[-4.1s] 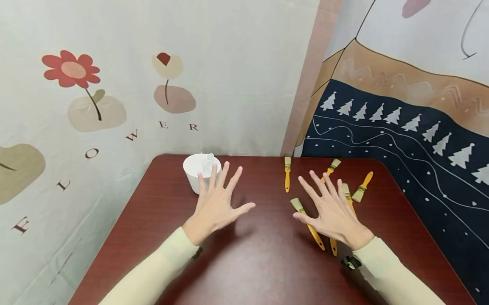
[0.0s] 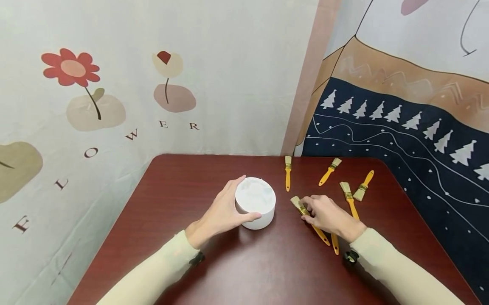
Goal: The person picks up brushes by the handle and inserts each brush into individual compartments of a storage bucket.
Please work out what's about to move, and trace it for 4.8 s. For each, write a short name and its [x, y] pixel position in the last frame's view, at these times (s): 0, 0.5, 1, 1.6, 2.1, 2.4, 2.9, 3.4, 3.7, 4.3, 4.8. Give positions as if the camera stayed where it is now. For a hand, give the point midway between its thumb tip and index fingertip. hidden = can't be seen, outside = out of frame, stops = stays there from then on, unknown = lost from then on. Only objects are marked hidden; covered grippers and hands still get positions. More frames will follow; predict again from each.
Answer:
yellow-handled paintbrush: [309, 220] [311, 219] [311, 219] [310, 218] [310, 216] [311, 213] [310, 206] [308, 199] [306, 196] [302, 190] [297, 187]
right hand: [295, 213] [296, 210] [297, 212] [295, 212] [295, 211] [297, 208] [299, 202] [299, 195] [298, 193] [297, 189] [292, 187]

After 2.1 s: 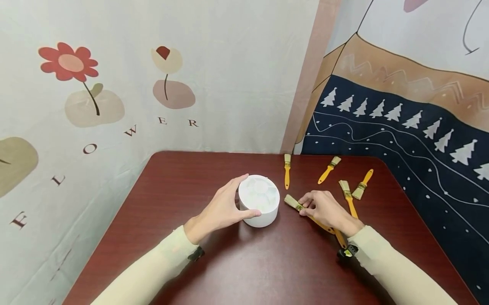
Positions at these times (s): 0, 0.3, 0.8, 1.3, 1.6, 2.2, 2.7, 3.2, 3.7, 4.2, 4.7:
yellow-handled paintbrush: [309, 214] [309, 212] [309, 205] [307, 198] [305, 194] [301, 189] [296, 186] [294, 184] [291, 183] [286, 181] [279, 179]
right hand: [294, 209] [296, 207] [298, 200] [298, 194] [297, 191] [296, 188] [291, 185] [289, 185] [287, 183] [282, 182] [275, 181]

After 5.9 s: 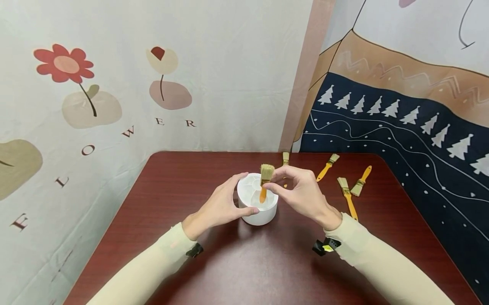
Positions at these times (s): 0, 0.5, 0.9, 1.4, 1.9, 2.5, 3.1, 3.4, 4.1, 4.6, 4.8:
yellow-handled paintbrush: [265, 184] [263, 187] [261, 193] [260, 197] [258, 201] [257, 207] [256, 208] [255, 207] [248, 205] stops
right hand: [260, 186] [258, 190] [257, 194] [255, 196] [254, 199] [250, 207] [250, 209] [251, 208] [263, 200] [273, 197] [275, 197]

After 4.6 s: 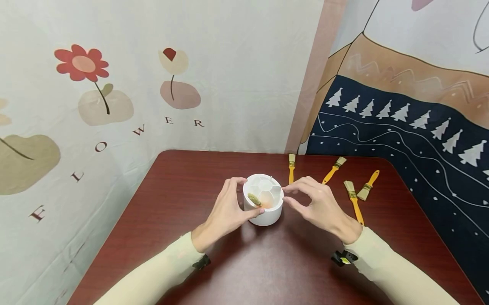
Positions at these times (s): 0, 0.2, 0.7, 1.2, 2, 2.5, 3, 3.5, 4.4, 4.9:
right hand: [278, 197] [280, 197] [288, 197] [299, 199] [309, 202] [318, 205] [323, 210] stops

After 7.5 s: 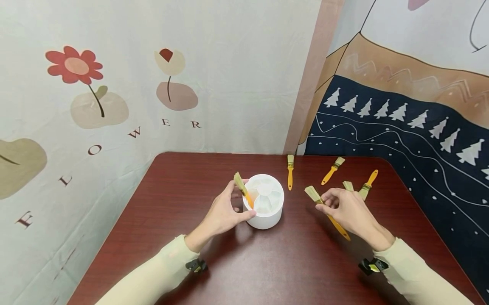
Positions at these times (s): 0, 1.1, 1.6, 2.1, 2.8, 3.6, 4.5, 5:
yellow-handled paintbrush: [328, 213] [318, 207] [313, 204] [308, 201] [301, 197] [295, 194] [288, 192] [282, 191]
right hand: [314, 207] [304, 201] [301, 199] [298, 198] [293, 197] [289, 195] [284, 193] [279, 193]

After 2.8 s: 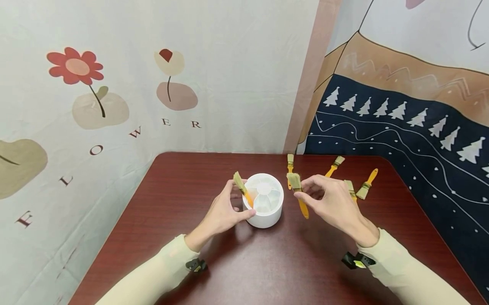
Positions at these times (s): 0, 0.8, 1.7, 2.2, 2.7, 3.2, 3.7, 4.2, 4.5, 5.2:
yellow-handled paintbrush: [300, 196] [293, 192] [286, 190] [281, 189] [274, 189] [267, 192] [264, 197] [262, 200] [261, 202] [259, 205]
right hand: [292, 195] [288, 194] [283, 192] [278, 192] [270, 192] [264, 195] [260, 199] [259, 201] [258, 202] [256, 206]

